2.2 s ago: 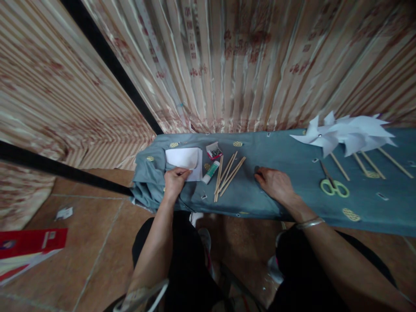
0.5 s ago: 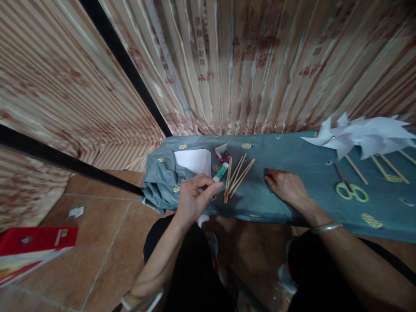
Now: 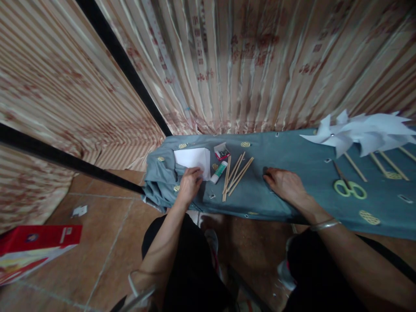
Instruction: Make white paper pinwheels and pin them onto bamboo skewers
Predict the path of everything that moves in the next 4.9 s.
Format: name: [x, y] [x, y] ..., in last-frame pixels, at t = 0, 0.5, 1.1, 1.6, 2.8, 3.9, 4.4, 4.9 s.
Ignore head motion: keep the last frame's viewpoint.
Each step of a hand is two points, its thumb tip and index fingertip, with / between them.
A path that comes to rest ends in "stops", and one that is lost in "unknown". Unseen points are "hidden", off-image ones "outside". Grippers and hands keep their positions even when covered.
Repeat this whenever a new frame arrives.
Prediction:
white square paper sheet: [194, 161] [193, 161] [190, 158] [190, 158] [282, 180] [282, 176] [277, 176] [277, 176]
left hand: [200, 178]/[204, 173] [198, 174]/[201, 174] [194, 168]/[194, 169] [180, 158]/[178, 156] [276, 203]/[278, 192] [285, 210]/[292, 194] [280, 219]/[281, 194] [280, 218]/[279, 193]
right hand: [266, 176]/[266, 176] [266, 175]/[267, 176] [266, 176]/[266, 176] [267, 177]/[266, 176] [304, 178]/[304, 168] [294, 178]/[291, 178] [288, 174]/[285, 174] [287, 173]/[284, 173]

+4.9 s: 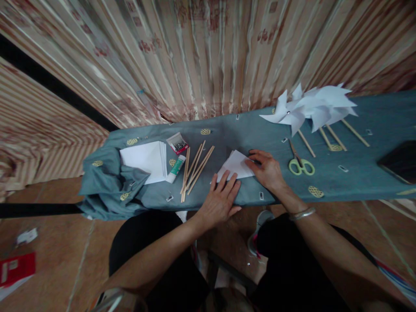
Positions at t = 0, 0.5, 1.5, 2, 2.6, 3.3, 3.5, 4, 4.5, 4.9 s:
right hand: [247, 160]/[244, 161] [246, 160]/[244, 160] [245, 160]/[242, 157] [250, 159]/[247, 161] [247, 158]/[245, 161] [246, 160]/[246, 154] [239, 169]/[241, 155] [259, 169]/[259, 155] [266, 167]/[262, 157] [266, 167]/[260, 156]

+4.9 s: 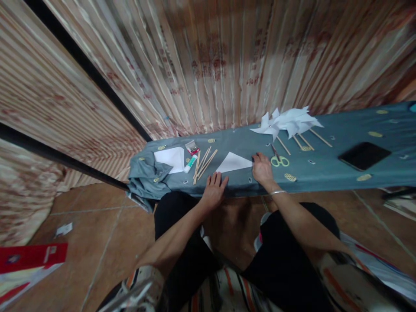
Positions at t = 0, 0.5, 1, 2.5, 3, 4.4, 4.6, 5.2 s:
left hand: [222, 196]/[227, 178] [221, 196]/[226, 179] [222, 196]/[226, 179] [231, 169]/[234, 171] [228, 174]/[231, 175] [234, 179]/[242, 172] [237, 187]/[241, 173] [239, 186]/[241, 171]
right hand: [255, 163]/[251, 156] [257, 163]/[253, 156] [261, 160]/[253, 155] [247, 168]/[235, 158] [249, 171]/[242, 170] [248, 169]/[248, 168] stops

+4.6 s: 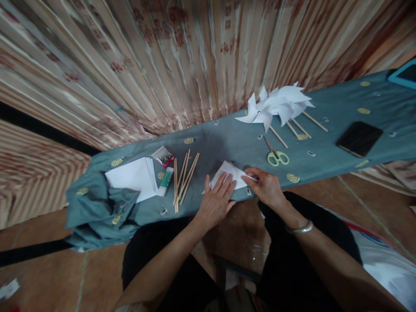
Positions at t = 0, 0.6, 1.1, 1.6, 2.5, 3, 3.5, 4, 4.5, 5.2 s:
right hand: [244, 176]/[243, 172] [244, 175]/[244, 172] [244, 175]/[244, 172] [244, 175]/[244, 171] [236, 182]/[239, 165] [247, 182]/[249, 165] [265, 179]/[262, 164] [244, 193]/[234, 188] [244, 192]/[233, 188] [242, 180]/[242, 165]

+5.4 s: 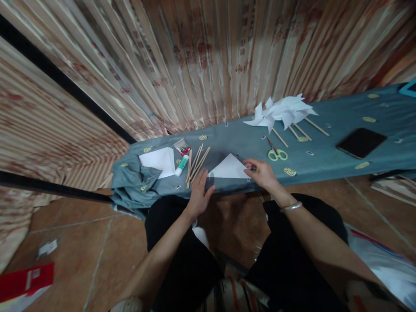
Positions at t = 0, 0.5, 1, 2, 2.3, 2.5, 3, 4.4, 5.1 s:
white square paper sheet: [230, 168] [234, 161] [233, 157] [227, 151] [224, 150] [224, 148] [213, 141] [217, 142] [220, 143]
green-handled scissors: [275, 151] [275, 151] [274, 150] [264, 141] [272, 150] [274, 153] [247, 159] [240, 166] [238, 166]
left hand: [213, 186]/[208, 171] [227, 164]/[225, 159] [224, 161]/[223, 161] [216, 154]/[216, 157] [214, 152]/[213, 156] [212, 151]/[213, 152] [205, 146]/[204, 149] [208, 147]/[208, 150] [210, 148]/[210, 151]
right hand: [245, 170]/[241, 164] [253, 158]/[251, 159] [271, 153]/[271, 150] [256, 155]/[259, 142] [275, 155]/[276, 152] [274, 158]/[277, 156] [249, 163]/[248, 160] [240, 174]/[234, 171] [238, 172]/[233, 171]

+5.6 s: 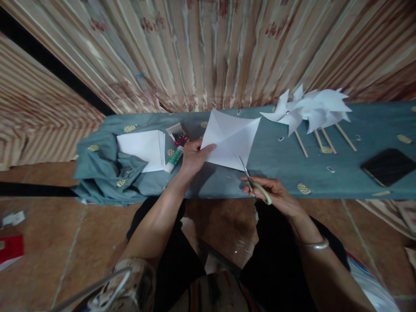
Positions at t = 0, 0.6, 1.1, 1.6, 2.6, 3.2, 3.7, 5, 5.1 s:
white square paper sheet: [229, 140] [229, 142] [229, 142] [232, 144] [235, 147] [237, 149] [238, 150] [240, 153] [240, 154]
left hand: [215, 146]/[213, 148] [215, 147]/[212, 150] [214, 147]/[212, 150] [216, 149]/[213, 153] [221, 152]/[219, 153] [222, 155]/[220, 155] [222, 155]/[219, 157] [224, 157]/[222, 159] [224, 158]/[222, 160]

